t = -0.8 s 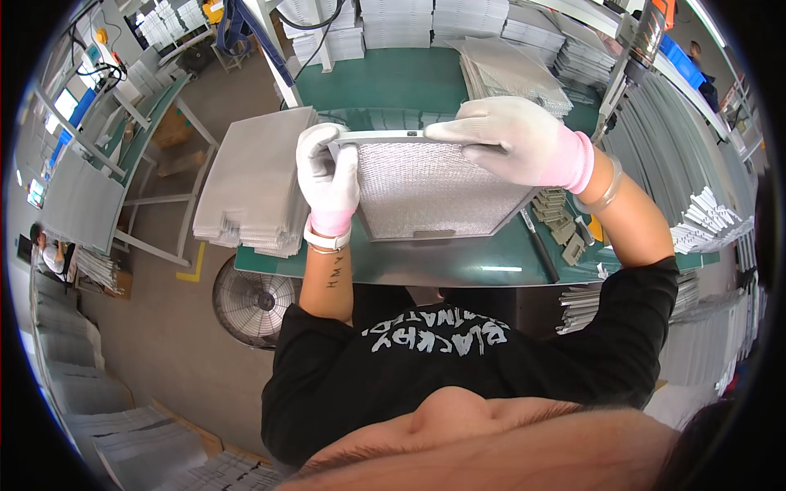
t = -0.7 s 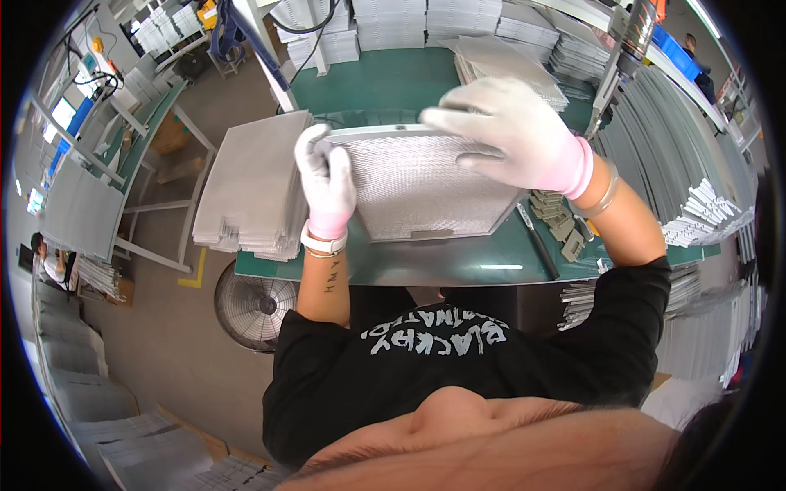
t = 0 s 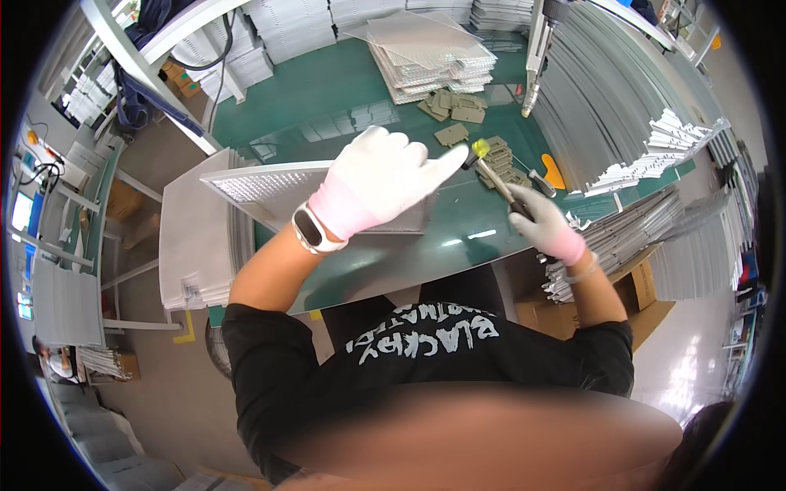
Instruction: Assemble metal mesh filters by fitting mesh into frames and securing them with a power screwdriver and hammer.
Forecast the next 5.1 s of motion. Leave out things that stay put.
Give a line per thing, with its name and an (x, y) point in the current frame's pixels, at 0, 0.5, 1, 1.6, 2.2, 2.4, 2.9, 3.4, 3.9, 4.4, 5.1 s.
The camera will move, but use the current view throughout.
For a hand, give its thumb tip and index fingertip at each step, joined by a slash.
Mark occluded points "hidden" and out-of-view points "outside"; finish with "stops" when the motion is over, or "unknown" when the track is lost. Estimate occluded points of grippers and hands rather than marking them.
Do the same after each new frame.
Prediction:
framed metal mesh filter: (322, 196) (331, 193) (331, 189) (333, 176) (330, 176) (334, 170) (332, 170) (315, 190) (336, 179) (368, 247) (381, 252)
yellow-headed mallet with black handle: (504, 187) (519, 166) (488, 204) stops
orange power screwdriver with gray screw feeder: (547, 18) (547, 18) (547, 18) (505, 8) (467, 13) (474, 14) (435, 37) (437, 53) (461, 33) (495, 25) (494, 39)
left hand: (423, 184)/(442, 147) (438, 163)/(424, 109) (445, 171)/(432, 119) (447, 147)/(436, 141) (447, 152)/(435, 151) (450, 152)/(442, 146) (448, 157)/(445, 147) (447, 166)/(443, 155) (442, 167)/(440, 154) (365, 344)/(359, 342) (327, 210)/(307, 201)
right hand: (514, 215)/(506, 185) (551, 204)/(535, 153) (506, 220)/(495, 190) outside outside outside outside outside outside outside outside

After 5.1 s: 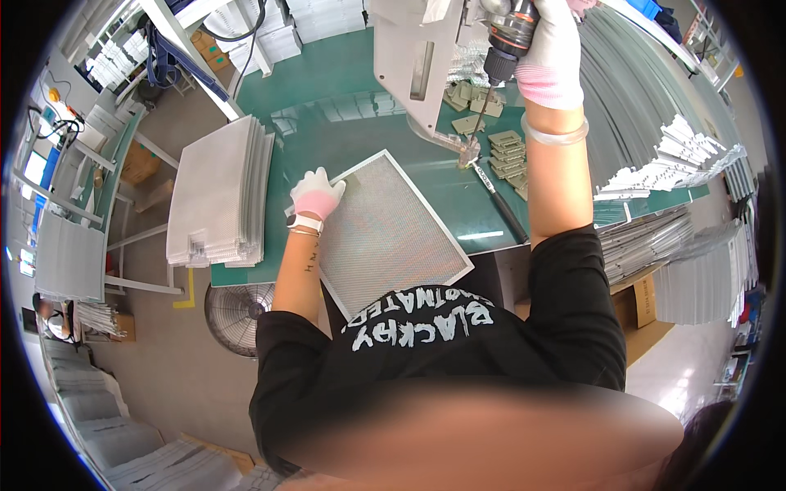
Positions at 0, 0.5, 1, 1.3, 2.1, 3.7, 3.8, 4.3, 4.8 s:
framed metal mesh filter: (387, 233) (409, 255) (407, 274) (408, 275) (423, 279) (369, 186) (371, 182) (560, 183) (692, 67)
orange power screwdriver with gray screw feeder: (504, 27) (490, 54) (454, 125) (456, 126) (469, 147) hidden outside stops
left hand: (338, 187)/(320, 177) (399, 238)/(386, 228) (402, 264)/(395, 251) (403, 265)/(399, 250) (410, 272)/(409, 254) (341, 111)/(327, 110) (348, 106)/(333, 105) (340, 228)/(251, 211) (285, 236)/(231, 221)
right hand: outside outside (427, 75)/(409, 108) (436, 71)/(410, 109) (432, 167)/(400, 102) unknown

